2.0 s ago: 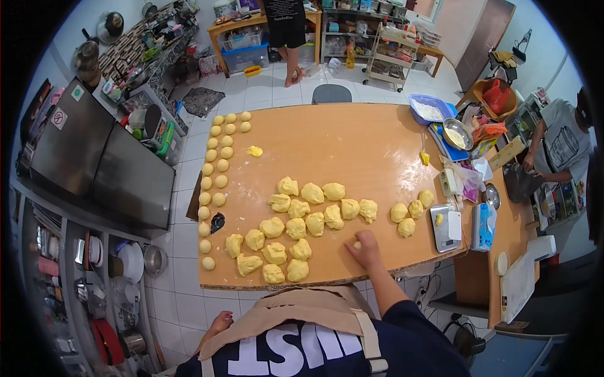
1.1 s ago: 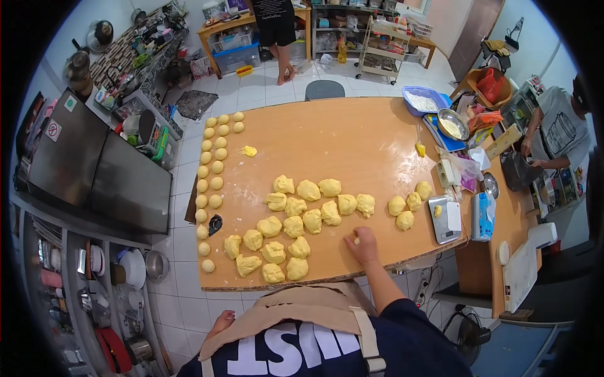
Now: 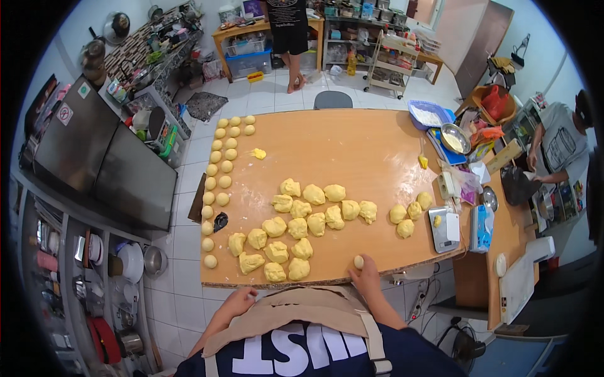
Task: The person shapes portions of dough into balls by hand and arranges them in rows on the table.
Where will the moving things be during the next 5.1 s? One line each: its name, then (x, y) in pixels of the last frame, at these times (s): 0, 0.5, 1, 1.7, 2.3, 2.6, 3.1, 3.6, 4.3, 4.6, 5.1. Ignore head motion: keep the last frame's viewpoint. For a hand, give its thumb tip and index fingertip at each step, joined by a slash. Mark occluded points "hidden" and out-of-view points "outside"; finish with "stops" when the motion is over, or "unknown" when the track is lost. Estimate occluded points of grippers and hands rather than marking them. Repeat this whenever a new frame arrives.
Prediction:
smooth yellow dough ball: (359, 262) (298, 256) (271, 261) (273, 263) (273, 269) (267, 270) (226, 264) stops
yellow dough portion: (299, 270) (299, 270) (299, 270) (299, 270) (299, 270) (299, 270) (299, 270) (299, 270) (299, 270) (296, 273) (320, 261)
left hand: (254, 303)/(255, 294) (277, 249)/(303, 252) (257, 253)/(281, 245) (258, 254)/(288, 247) (272, 270)/(280, 254) (264, 271)/(265, 259) (233, 272)/(224, 254) (221, 272)/(214, 255) (220, 272)/(211, 259) (223, 276)/(210, 263) (225, 290)/(217, 281)
right hand: (351, 270)/(364, 254) (308, 274)/(313, 258) (289, 268)/(283, 261) (292, 269)/(284, 263) (294, 273)/(284, 268) (292, 266)/(283, 255) (328, 257)/(327, 241) (344, 261)/(344, 246) (340, 264)/(340, 253) (305, 277)/(296, 267) (325, 271)/(321, 259)

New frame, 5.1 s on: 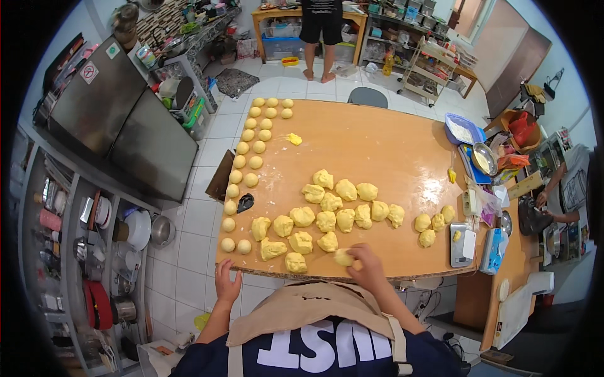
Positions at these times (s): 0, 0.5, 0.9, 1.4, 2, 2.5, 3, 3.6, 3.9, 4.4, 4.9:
yellow dough portion: (345, 257) (375, 256) (382, 261) (383, 253) hidden hidden (377, 252) (375, 257) (381, 249) stops
left hand: (239, 273)/(232, 263) (244, 278)/(242, 269) (215, 306)/(213, 301) (248, 302)/(244, 297) unknown
right hand: (348, 268)/(347, 256) (395, 231)/(404, 217) (374, 254)/(379, 238) (379, 244)/(384, 238) (360, 242)/(365, 235) (357, 254)/(365, 245) (361, 261)/(365, 255) (369, 261)/(378, 241) (403, 196)/(422, 181) (372, 143)/(391, 130) (284, 149)/(288, 127)

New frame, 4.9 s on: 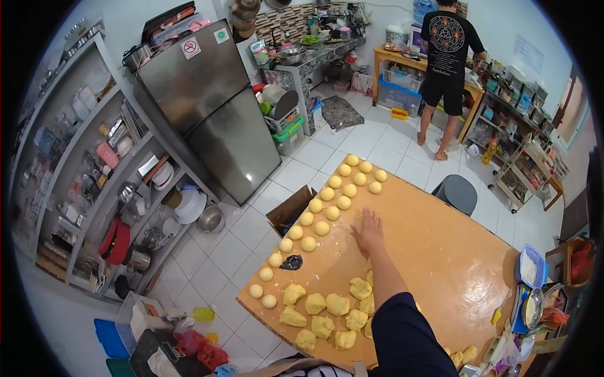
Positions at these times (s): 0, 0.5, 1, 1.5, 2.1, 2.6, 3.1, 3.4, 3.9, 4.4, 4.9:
left hand: (237, 357)/(236, 353) (234, 348)/(233, 345) (232, 340)/(233, 337) (238, 327)/(241, 323) (236, 333)/(239, 330) stops
right hand: (357, 225)/(371, 204) (447, 296)/(466, 289) (375, 361)/(381, 349) (362, 372)/(372, 366) (385, 357)/(396, 353) (380, 354)/(393, 351) (381, 349)/(391, 346) (382, 360)/(388, 359) (387, 354)/(391, 353) (384, 349)/(392, 348) (379, 347)/(386, 346)

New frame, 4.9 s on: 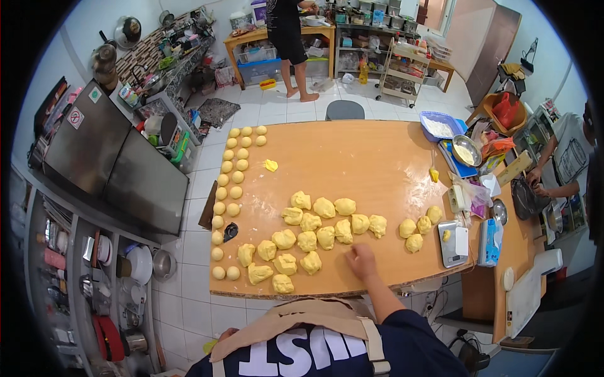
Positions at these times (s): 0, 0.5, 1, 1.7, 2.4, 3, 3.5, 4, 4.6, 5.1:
yellow dough portion: hidden hidden (362, 274) (360, 264) (368, 266) (352, 269) (289, 279) (283, 291) (285, 280) (248, 266)
left hand: (240, 333)/(240, 329) (240, 333)/(240, 329) (239, 329)/(240, 325) (239, 331)/(239, 327) (239, 327)/(240, 324) (279, 286)/(287, 281) (266, 260)/(298, 261) (278, 279)/(291, 267) (277, 268)/(296, 263) (252, 267)/(249, 256)
right hand: (349, 257)/(354, 252) (347, 269)/(353, 261) (353, 275)/(360, 267) (349, 267)/(359, 257) (358, 272)/(368, 259) (348, 278)/(361, 261) (311, 288)/(309, 280) (300, 294)/(295, 290) (302, 280)/(294, 272) (327, 267)/(325, 244)

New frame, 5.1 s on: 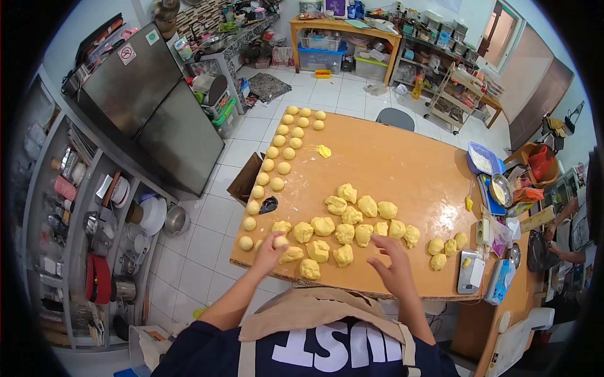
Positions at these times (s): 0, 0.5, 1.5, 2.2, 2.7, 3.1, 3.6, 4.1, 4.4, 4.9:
yellow dough portion: (280, 243) (275, 238) (265, 227) stops
yellow dough portion: (281, 227) (281, 227) hidden hidden hidden hidden (384, 271) (381, 276) hidden hidden
left hand: (284, 245)/(284, 233) (271, 234)/(269, 216) (344, 234)/(359, 237) (277, 261)/(279, 253) (292, 275)/(292, 265) (297, 279)/(297, 269) (301, 283)/(301, 274) stops
right hand: (369, 261)/(373, 238) (387, 269)/(393, 252) (369, 251)/(370, 241) (374, 264)/(384, 247) (376, 270)/(385, 261) (377, 265)/(391, 255) (369, 275)/(379, 268) (373, 286)/(381, 276) (377, 263)/(387, 256) (369, 271)/(375, 268)

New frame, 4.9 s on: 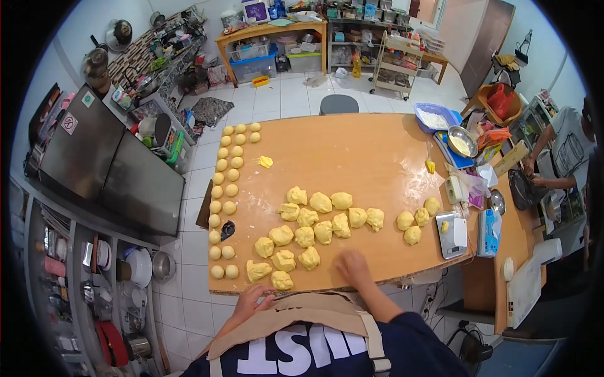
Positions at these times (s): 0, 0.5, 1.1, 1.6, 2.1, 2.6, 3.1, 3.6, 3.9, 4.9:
left hand: (273, 298)/(272, 290) (274, 297)/(273, 289) (273, 297)/(274, 291) (282, 294)/(282, 290) (298, 294)/(298, 290) (289, 296)/(289, 291) (291, 296)/(292, 291) (289, 296)/(289, 290) (290, 296)/(290, 290) (282, 295)/(284, 291)
right hand: (342, 264)/(348, 260) (349, 271)/(354, 264) (359, 261)/(363, 259) (353, 258)/(357, 253) (350, 254)/(353, 246) (344, 250)/(346, 248) (341, 258)/(344, 254) (344, 266)/(348, 258) (350, 253)/(355, 246) (346, 264)/(353, 256)

